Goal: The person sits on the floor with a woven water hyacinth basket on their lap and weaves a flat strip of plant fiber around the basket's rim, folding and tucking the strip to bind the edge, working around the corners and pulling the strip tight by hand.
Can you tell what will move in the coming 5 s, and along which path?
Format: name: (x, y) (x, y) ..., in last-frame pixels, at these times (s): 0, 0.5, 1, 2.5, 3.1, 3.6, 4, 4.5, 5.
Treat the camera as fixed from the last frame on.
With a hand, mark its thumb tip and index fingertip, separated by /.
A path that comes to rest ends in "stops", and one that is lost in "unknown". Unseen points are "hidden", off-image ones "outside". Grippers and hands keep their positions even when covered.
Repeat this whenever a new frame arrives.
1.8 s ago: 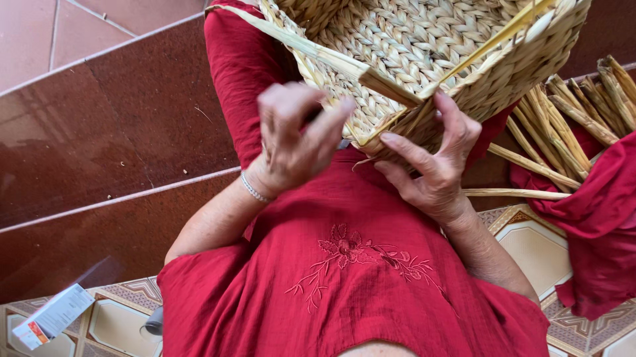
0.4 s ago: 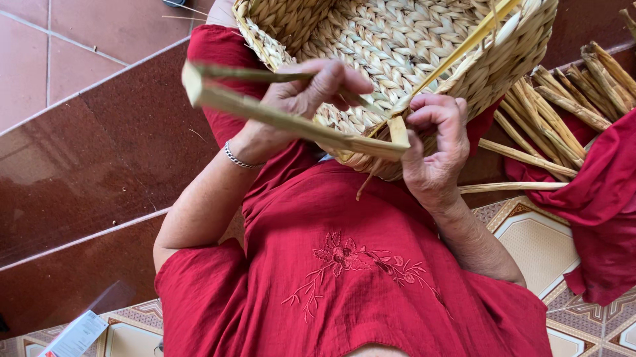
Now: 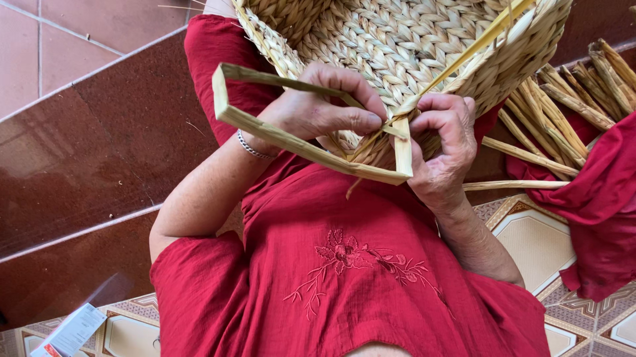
woven water hyacinth basket: (407, 55) (406, 53) (406, 54) (405, 71) (400, 71) (403, 83) (399, 69) (398, 68) (397, 64)
long flat fiber strip: (238, 117) (246, 171) (248, 169) (451, 170) (398, 184) (420, 214) (427, 209) (418, 210) (356, 256)
left hand: (375, 120)/(380, 112) (372, 117)/(373, 106) (374, 123)/(388, 99) (386, 148)/(391, 106) (381, 140)/(382, 107) (379, 169)/(392, 157) (391, 157)/(394, 146) (392, 155)/(393, 145) (328, 173)/(340, 163)
right hand: (395, 130)/(416, 130) (389, 133)/(416, 129) (387, 138)/(415, 134) (480, 161)/(489, 154) (392, 197)/(409, 207) (429, 221)/(413, 222) (406, 160)/(434, 158) (401, 169)/(426, 170) (406, 134)/(431, 123)

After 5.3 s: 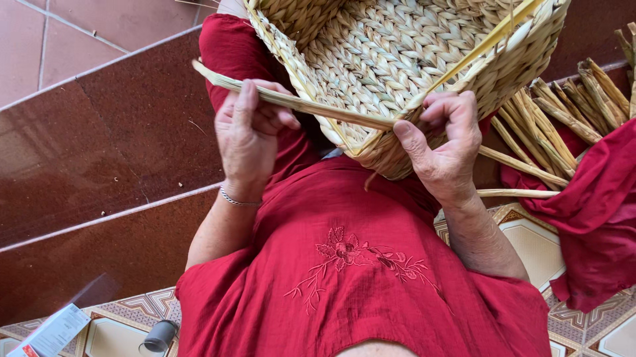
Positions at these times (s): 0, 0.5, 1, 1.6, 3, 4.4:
long flat fiber strip: (253, 91) (251, 64) (213, 59) (239, 123) (240, 153) (437, 193)
left hand: (242, 86)/(270, 90) (187, 22)/(170, 1) (186, 26)/(219, 35) (364, 104)/(365, 94) (381, 135)/(384, 125) (385, 148)/(390, 126)
right hand: (397, 126)/(431, 118) (394, 144)/(416, 124) (368, 165)/(388, 144) (370, 165)/(388, 142) (377, 156)/(403, 143) (472, 216)/(476, 209)

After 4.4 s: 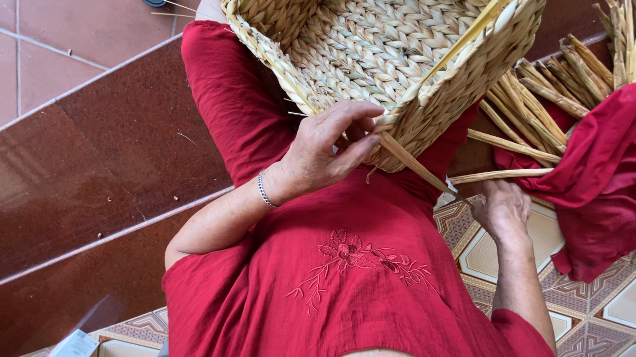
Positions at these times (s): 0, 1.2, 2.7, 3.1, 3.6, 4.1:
long flat fiber strip: (432, 178) (365, 208) (186, 82) (216, 140) (224, 148) (235, 184)
left hand: (378, 140)/(380, 117) (371, 167)/(374, 144) (139, 53)/(190, 41) (334, 115)/(336, 107) (357, 117)/(339, 100) (359, 118)/(343, 101)
right hand: (468, 198)/(473, 191) (352, 235)/(380, 218) (360, 156)/(374, 143) stops

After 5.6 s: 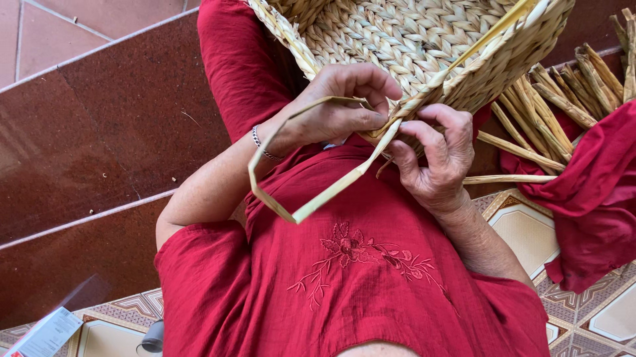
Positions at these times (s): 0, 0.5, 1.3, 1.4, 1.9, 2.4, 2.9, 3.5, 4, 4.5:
woven water hyacinth basket: (415, 52) (416, 47) (406, 56) (405, 56) (402, 54) (408, 61) (410, 56) (414, 51) (413, 63) (415, 61)
long flat fiber strip: (258, 193) (364, 14) (437, 158) (440, 162) (427, 156) (393, 170) (372, 200) (228, 86) (239, 59) (185, 71)
left hand: (382, 120)/(395, 102) (375, 125)/(383, 114) (380, 130)/(388, 113) (379, 131)/(391, 111) (387, 143)/(399, 106) (386, 150)/(393, 120) (374, 155)/(382, 121) (265, 82)/(295, 78) (189, 13)/outside (99, 24)/outside
right hand: (385, 140)/(407, 124) (390, 129)/(410, 122) (519, 209)/(520, 211) (511, 213)/(515, 214) (442, 165)/(444, 149) (388, 183)/(407, 191) (356, 223)/(384, 211) (376, 149)/(391, 136) (373, 149)/(388, 142) (375, 148)/(387, 138)

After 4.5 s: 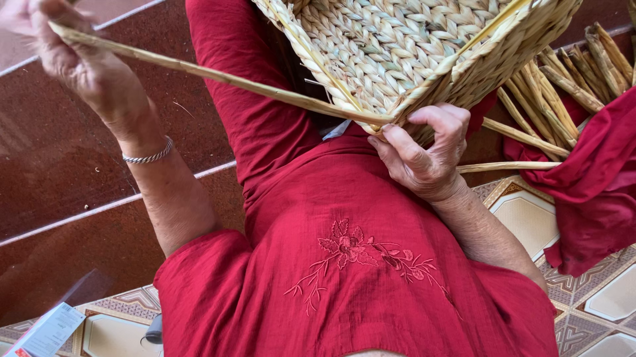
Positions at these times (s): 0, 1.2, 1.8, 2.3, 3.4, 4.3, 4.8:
long flat fiber strip: (169, 62) (249, 186) (255, 163) (308, 119) (413, 152) (429, 191) (383, 173)
left hand: (69, 13)/outside (374, 116)/(370, 90) (377, 118)/(389, 98) (375, 104)/(377, 102) (388, 145)/(392, 114) (387, 140)/(396, 109) (379, 132)/(389, 110)
right hand: (375, 141)/(387, 132) (375, 140)/(386, 133) (377, 142)/(406, 127) (478, 164)/(479, 164) (420, 172)/(436, 182) (432, 192)/(436, 174) (369, 184)/(391, 192)

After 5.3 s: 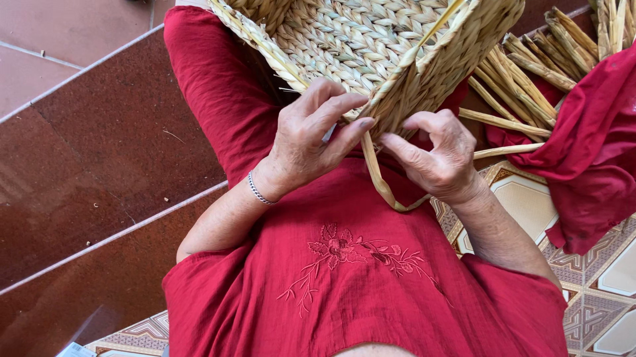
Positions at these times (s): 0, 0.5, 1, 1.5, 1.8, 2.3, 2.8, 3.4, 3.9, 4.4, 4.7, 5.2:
woven water hyacinth basket: (373, 45) (374, 56) (374, 48) (371, 40) (373, 39) (377, 42) (376, 47) (378, 44) (380, 35) (395, 36) (405, 36) (399, 40)
long flat fiber strip: (386, 193) (386, 193) (386, 193) (386, 193) (386, 193) (386, 193) (386, 193) (377, 143) (371, 138) (375, 136) (381, 137) (381, 138)
left hand: (367, 121)/(363, 94) (361, 117)/(367, 97) (355, 113)/(373, 102) (361, 109)/(369, 97) (358, 102)/(360, 97) (300, 123)/(299, 119) (326, 120)/(326, 119) (338, 118)/(338, 106) (353, 116)/(355, 110) (362, 109)/(366, 114) (368, 116)/(372, 122) (368, 116)/(367, 117)
right hand: (392, 140)/(390, 136) (437, 132)/(458, 121) (381, 129)/(374, 111) (381, 125)/(372, 111) (379, 122)/(380, 106) (382, 113)/(417, 77) (377, 115)/(411, 84) (367, 140)/(380, 126) (355, 120)/(392, 116) (359, 123)/(398, 122) (366, 125)/(403, 122) (363, 124)/(404, 116)

